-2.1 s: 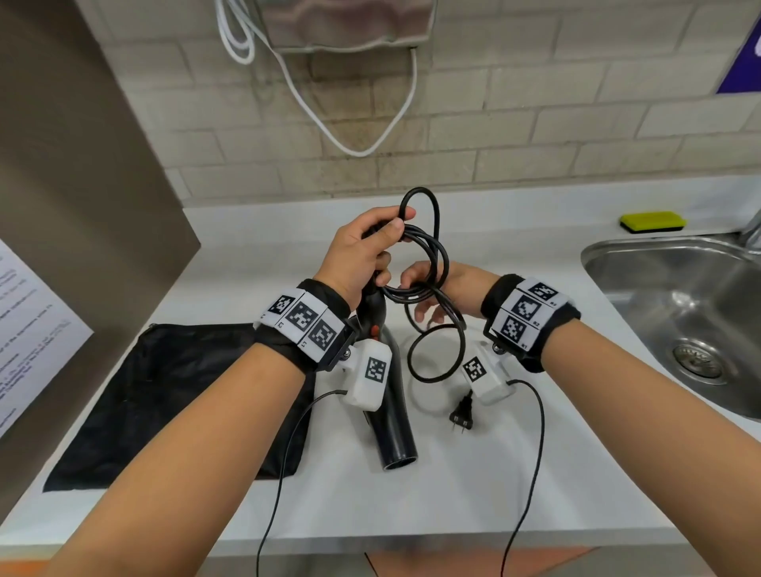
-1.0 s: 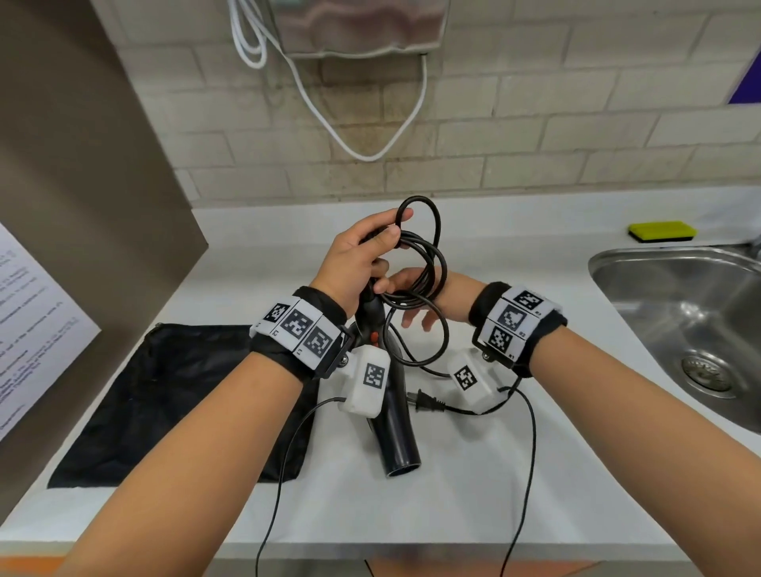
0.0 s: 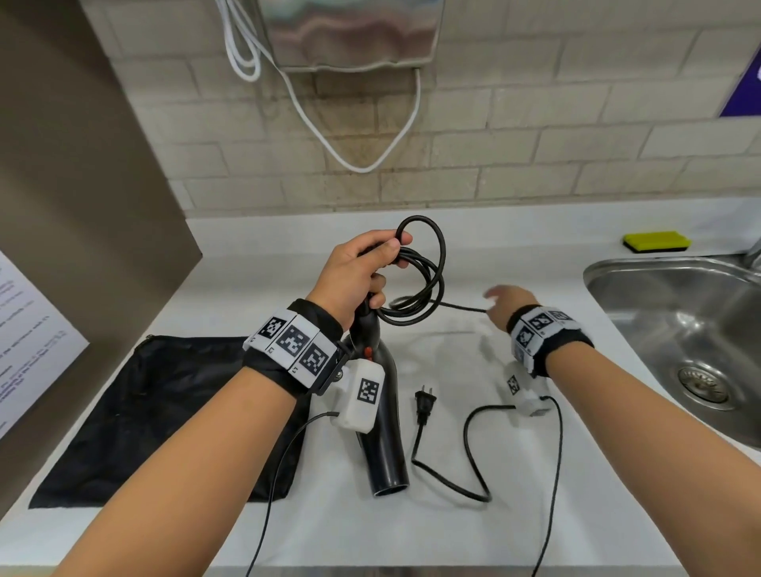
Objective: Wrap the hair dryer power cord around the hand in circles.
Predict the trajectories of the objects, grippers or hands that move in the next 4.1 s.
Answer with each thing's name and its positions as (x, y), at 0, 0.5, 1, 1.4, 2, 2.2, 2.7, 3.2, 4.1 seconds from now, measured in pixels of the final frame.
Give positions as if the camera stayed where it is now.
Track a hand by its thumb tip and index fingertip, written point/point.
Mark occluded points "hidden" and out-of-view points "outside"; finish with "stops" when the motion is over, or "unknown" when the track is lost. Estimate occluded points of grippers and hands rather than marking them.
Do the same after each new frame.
black power cord with plug: (414, 285) (418, 281) (435, 284) (429, 285) (429, 291) (430, 295) (418, 296) (417, 288) (426, 287)
left hand: (393, 245)/(410, 241) (396, 239)/(412, 238) (421, 239)/(433, 249) (410, 234)/(423, 249) (413, 236)/(425, 251) (414, 236)/(423, 254) (415, 247)/(413, 253) (406, 250)/(412, 242) (413, 239)/(426, 237)
right hand: (488, 309)/(479, 299) (414, 303)/(403, 294) (469, 265)/(454, 265) (438, 231)/(423, 236) (426, 244)/(421, 248) (417, 260)/(426, 252) (398, 270)/(395, 260) (442, 272)/(426, 281) (451, 239)/(438, 238)

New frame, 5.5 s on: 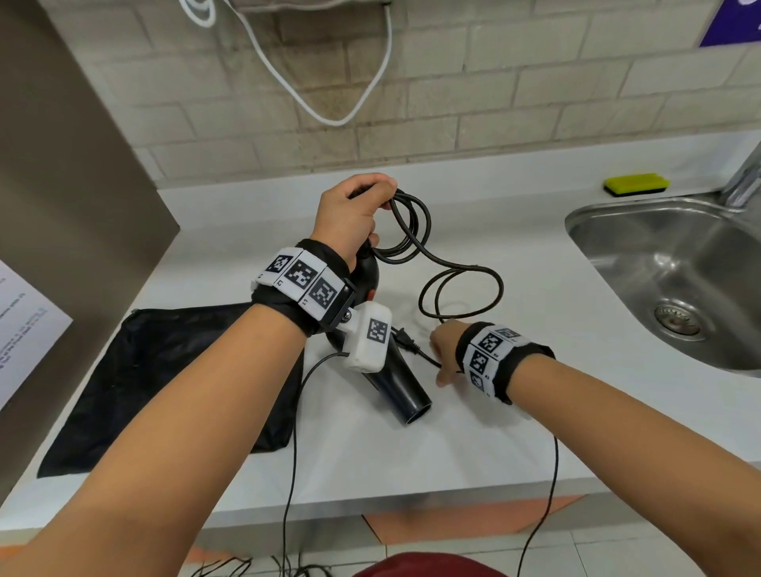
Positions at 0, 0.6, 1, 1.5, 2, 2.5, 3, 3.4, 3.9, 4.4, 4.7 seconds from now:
black power cord with plug: (407, 231) (409, 229) (404, 229) (397, 232) (401, 229) (397, 233) (399, 234) (395, 244) (401, 236) (398, 238) (396, 240)
left hand: (391, 189)/(396, 187) (394, 181)/(397, 183) (395, 180)/(397, 183) (395, 184)/(399, 185) (393, 185)/(395, 184) (375, 188)/(380, 186) (381, 188)/(385, 190) (370, 193)/(375, 194) (382, 188)/(388, 190) (382, 191)/(388, 194) (375, 189)/(382, 192)
right hand: (437, 383)/(445, 360) (439, 266)/(444, 286) (411, 227)/(428, 237) (398, 223)/(407, 186) (438, 230)/(416, 218) (500, 307)/(503, 308) (408, 253)/(383, 244) (504, 284)/(503, 289) (400, 264)/(370, 250) (490, 247)/(478, 253) (498, 274)/(490, 272)

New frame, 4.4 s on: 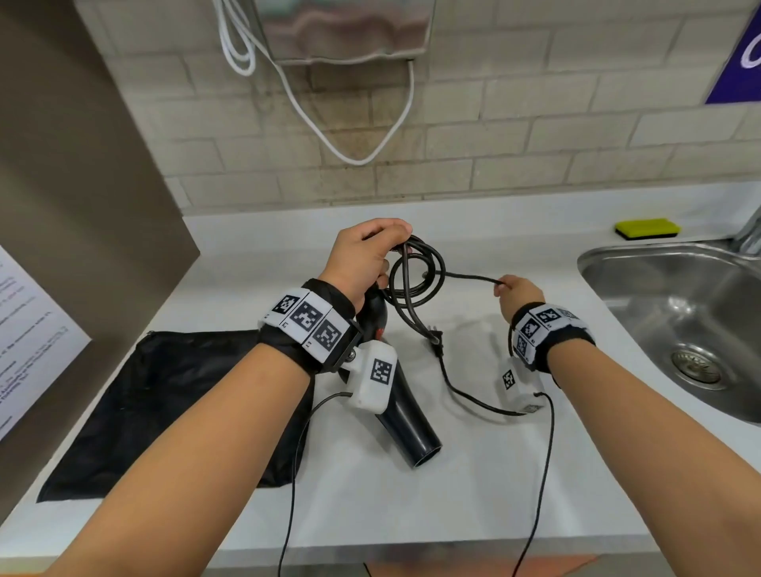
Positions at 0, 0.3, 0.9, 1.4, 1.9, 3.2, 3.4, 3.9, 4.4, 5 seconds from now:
black power cord with plug: (415, 274) (413, 276) (419, 272) (416, 273) (420, 271) stops
left hand: (404, 230)/(410, 232) (397, 228)/(404, 230) (410, 228)/(415, 231) (412, 231)/(415, 233) (415, 229)/(420, 228) (426, 237)/(430, 227) (424, 234)/(429, 223) (429, 231)/(430, 225) (426, 230)/(425, 231) (425, 230)/(425, 230)
right hand: (504, 285)/(493, 291) (513, 313)/(503, 310) (464, 285)/(459, 297) (523, 313)/(519, 306) (418, 301)/(399, 290) (452, 209)/(440, 206) (462, 237)/(461, 216) (434, 340)/(428, 351) (430, 389)/(453, 382) (456, 384)/(458, 365)

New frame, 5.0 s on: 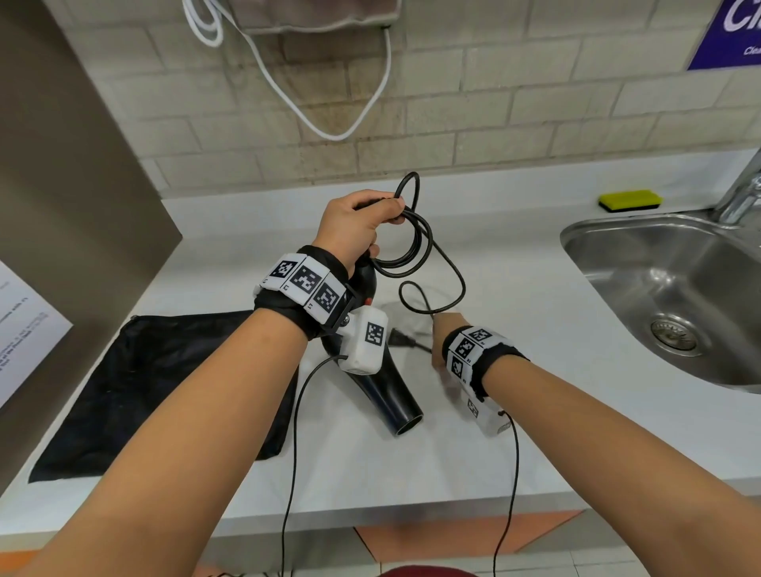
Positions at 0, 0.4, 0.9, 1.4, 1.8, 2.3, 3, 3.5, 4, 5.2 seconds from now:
black power cord with plug: (404, 244) (401, 245) (408, 241) (418, 238) (429, 244) (426, 250) (419, 255) (411, 253) (411, 250) (423, 248)
left hand: (399, 204)/(399, 204) (394, 203)/(394, 203) (401, 201)/(401, 198) (421, 202)/(421, 196) (436, 205)/(435, 198) (427, 210)/(428, 203) (415, 210)/(417, 201) (407, 215)/(410, 207) (409, 210)/(412, 196) (428, 214)/(427, 199)
right hand: (438, 357)/(441, 339) (433, 309)/(438, 318) (476, 243)/(484, 267) (421, 237)/(445, 246) (427, 220)/(440, 194) (431, 206)/(423, 181) (420, 228)/(440, 220) (427, 179)/(403, 191) (426, 252)/(410, 259) (457, 176)/(445, 191)

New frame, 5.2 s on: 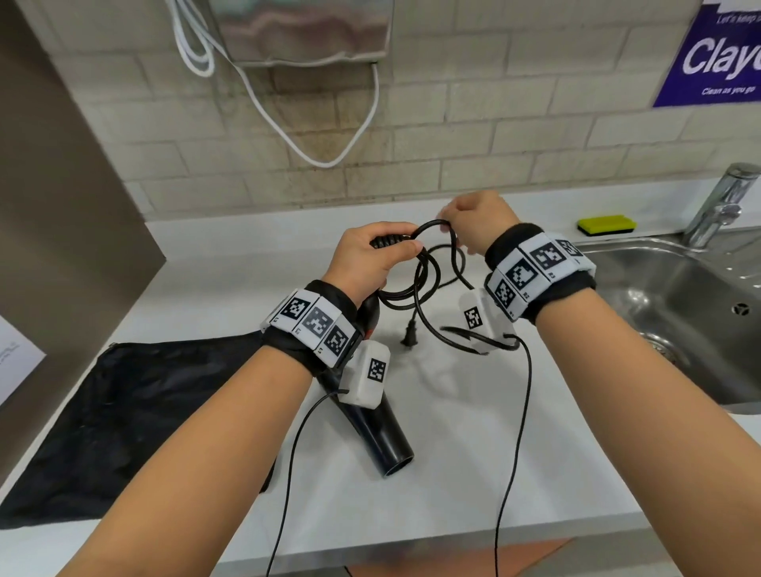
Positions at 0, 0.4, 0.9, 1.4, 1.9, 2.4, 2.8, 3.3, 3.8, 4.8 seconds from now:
black power cord with plug: (414, 276) (411, 276) (397, 284) (394, 279) (403, 280) (393, 274) stops
left hand: (419, 243)/(417, 228) (416, 241)/(413, 227) (396, 244)/(394, 231) (382, 243)/(383, 232) (391, 244)/(389, 229) (386, 243)/(384, 231) (383, 237)/(384, 228) (384, 239)/(385, 225) (390, 246)/(390, 225) (387, 232)/(390, 228)
right hand: (445, 206)/(434, 220) (456, 278)/(454, 276) (426, 265)/(410, 259) (478, 311)/(482, 321) (443, 300)/(432, 278) (432, 295)/(426, 308) (472, 337)/(471, 334) (478, 373)/(483, 360) (392, 295)/(373, 283) (376, 292)/(373, 300)

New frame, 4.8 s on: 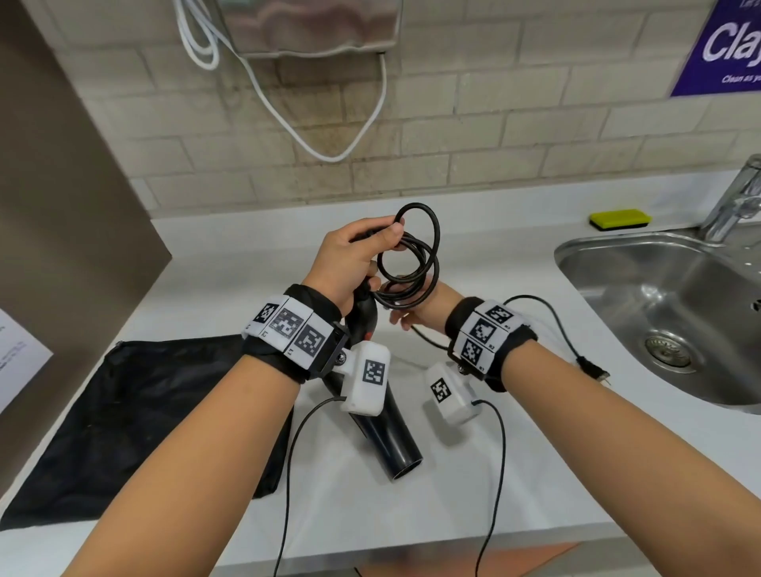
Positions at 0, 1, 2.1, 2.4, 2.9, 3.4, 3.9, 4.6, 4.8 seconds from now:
left hand: (398, 227)/(401, 224) (404, 220)/(413, 215) (401, 217)/(404, 222) (391, 216)/(398, 230) (402, 234)/(405, 232) (405, 232)/(408, 230) (417, 243)/(417, 234) (417, 235)/(418, 231) (418, 236)/(420, 231)
right hand: (386, 289)/(382, 298) (417, 233)/(420, 219) (425, 236)/(407, 284) (432, 267)/(440, 288) (412, 280)/(394, 277) (426, 248)/(422, 266) (422, 197)/(418, 207) (440, 204)/(423, 201) (505, 232)/(475, 200)

